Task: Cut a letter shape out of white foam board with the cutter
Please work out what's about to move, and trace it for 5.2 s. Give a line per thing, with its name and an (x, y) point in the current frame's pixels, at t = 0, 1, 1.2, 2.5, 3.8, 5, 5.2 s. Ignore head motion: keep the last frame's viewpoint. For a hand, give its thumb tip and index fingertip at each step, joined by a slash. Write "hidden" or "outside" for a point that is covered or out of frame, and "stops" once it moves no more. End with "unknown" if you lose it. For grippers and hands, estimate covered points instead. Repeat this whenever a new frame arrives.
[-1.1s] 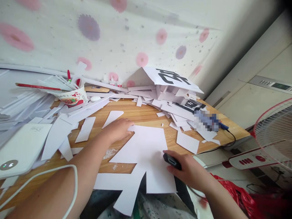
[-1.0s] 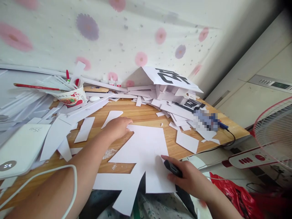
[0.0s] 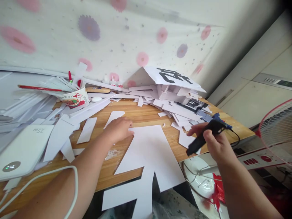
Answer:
black cutter: (204, 137) (150, 116) (151, 116) (155, 121) (158, 125) (160, 127) (160, 128)
left hand: (132, 132)/(130, 129) (134, 149)/(135, 134) (136, 149)/(135, 135) (135, 150)/(134, 138) (136, 150)/(134, 139) (136, 143)/(139, 132) (136, 143)/(139, 133)
right hand: (203, 132)/(192, 130) (142, 115)/(143, 117) (137, 124)/(138, 121) (142, 126)/(141, 124) (143, 128)/(143, 126) (146, 128)/(148, 128) (146, 129)/(148, 129)

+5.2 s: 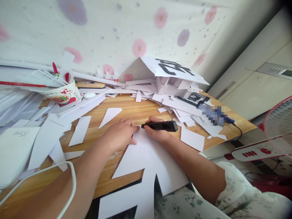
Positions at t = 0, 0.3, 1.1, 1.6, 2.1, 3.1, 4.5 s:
white foam board with letter cutouts: (150, 161) (148, 161) (152, 148) (152, 149) (152, 149) (150, 151) (152, 143)
black cutter: (161, 126) (162, 128) (156, 115) (158, 121) (159, 127) (163, 136) (172, 166)
left hand: (135, 142)/(138, 131) (136, 143)/(138, 131) (132, 139)/(134, 129) (130, 131)/(136, 126) (132, 129)/(136, 126) (138, 134)/(133, 128) (138, 135)/(134, 127)
right hand: (145, 127)/(148, 126) (146, 129)/(152, 130) (142, 120)/(143, 119) (144, 124)/(146, 124) (143, 127)/(147, 128) (145, 134)/(149, 134) (148, 154)/(153, 156)

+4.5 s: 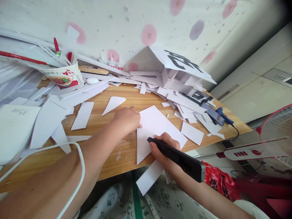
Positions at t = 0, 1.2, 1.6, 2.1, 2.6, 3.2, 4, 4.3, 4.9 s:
white foam board with letter cutouts: (154, 135) (154, 136) (155, 147) (155, 152) stops
black cutter: (176, 157) (217, 149) (206, 167) (166, 123) (167, 125) (170, 134) (174, 139) (177, 140) (177, 139)
left hand: (141, 126)/(137, 118) (131, 147)/(136, 139) (126, 135)/(132, 133) (146, 171)/(143, 143) (137, 165)/(144, 144) (142, 157)/(143, 144) (140, 157)/(143, 144) (141, 157)/(143, 144) (137, 161)/(142, 144)
right hand: (152, 144)/(157, 147) (190, 142)/(188, 142) (189, 170)/(183, 165) (147, 129)/(147, 125) (147, 131)/(146, 126) (149, 134)/(147, 132) (152, 138)/(150, 136) (154, 139)/(152, 138) (156, 140)/(155, 138)

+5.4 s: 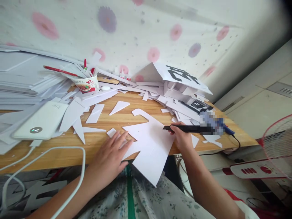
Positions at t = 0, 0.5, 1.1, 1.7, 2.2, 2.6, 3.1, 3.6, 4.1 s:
white foam board with letter cutouts: (147, 145) (143, 150) (140, 148) (141, 150) (140, 150) (140, 150) (139, 151) (139, 151) (138, 149)
black cutter: (189, 129) (198, 145) (188, 164) (166, 130) (157, 126) (158, 130) (160, 133) (162, 129) (198, 142)
left hand: (123, 158)/(132, 142) (110, 148)/(124, 145) (133, 127)/(138, 126) (135, 144)/(138, 139) (135, 144)/(138, 138) (134, 144)/(137, 139) (132, 141)/(136, 139) (132, 141)/(136, 139) (124, 142)/(126, 141)
right hand: (170, 125)/(171, 125) (175, 142)/(176, 141) (170, 167)/(167, 164) (148, 128)/(149, 127) (141, 129)/(140, 125) (140, 132)/(139, 129) (143, 134)/(141, 132) (145, 133)/(144, 130) (173, 140)/(174, 137)

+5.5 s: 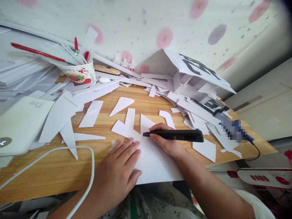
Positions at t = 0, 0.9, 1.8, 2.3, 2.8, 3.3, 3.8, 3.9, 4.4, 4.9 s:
white foam board with letter cutouts: (150, 152) (149, 153) (150, 154) (153, 151) (155, 154) (142, 160) (146, 156) stops
black cutter: (174, 134) (175, 144) (180, 148) (198, 136) (234, 189) (242, 203) (229, 161) (216, 147) (173, 126) (174, 127)
thin tapered foam strip: (86, 137) (86, 137) (86, 137) (86, 137) (86, 137) (89, 137) (92, 138) (92, 130) stops
left hand: (139, 165)/(142, 152) (136, 161)/(141, 152) (137, 160)/(142, 152) (138, 188)/(139, 151) (119, 167)/(133, 154) (96, 143)/(112, 130) (132, 154)/(135, 139) (134, 154)/(137, 139) (135, 155)/(141, 138) (136, 155)/(141, 136)
right hand: (150, 135)/(150, 132) (150, 140)/(149, 137) (154, 143)/(152, 139) (173, 131)/(174, 128) (198, 175)/(195, 169) (199, 196)/(190, 180) (192, 145)/(191, 141) (181, 141)/(180, 135) (153, 129)/(152, 126) (152, 130)/(150, 126)

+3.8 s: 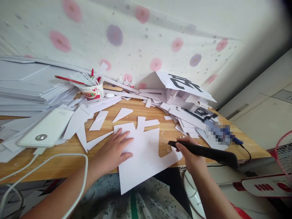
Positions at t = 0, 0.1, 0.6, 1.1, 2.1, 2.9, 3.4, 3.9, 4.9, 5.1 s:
black cutter: (203, 152) (191, 140) (162, 128) (162, 129) (163, 131) (166, 129) (195, 139) (210, 163) (159, 136) (158, 137)
thin tapered foam strip: (98, 141) (98, 134) (98, 134) (98, 134) (98, 134) (98, 134) (98, 134) (103, 127) (93, 127) (93, 127)
left hand: (130, 152)/(132, 140) (131, 151)/(134, 140) (132, 154)/(138, 139) (133, 154)/(138, 138) (133, 155)/(136, 139) (131, 156)/(136, 138) (128, 143)/(129, 134) (101, 128)/(106, 125) (136, 156)/(138, 145) (136, 156)/(138, 145)
right hand: (176, 142)/(177, 140) (166, 138)/(166, 134) (146, 131)/(145, 128) (146, 132)/(144, 129) (147, 134)/(144, 131) (150, 135)/(147, 132) (172, 141)/(173, 139) (185, 157)/(184, 154) (141, 132)/(140, 129) (140, 133)/(139, 129)

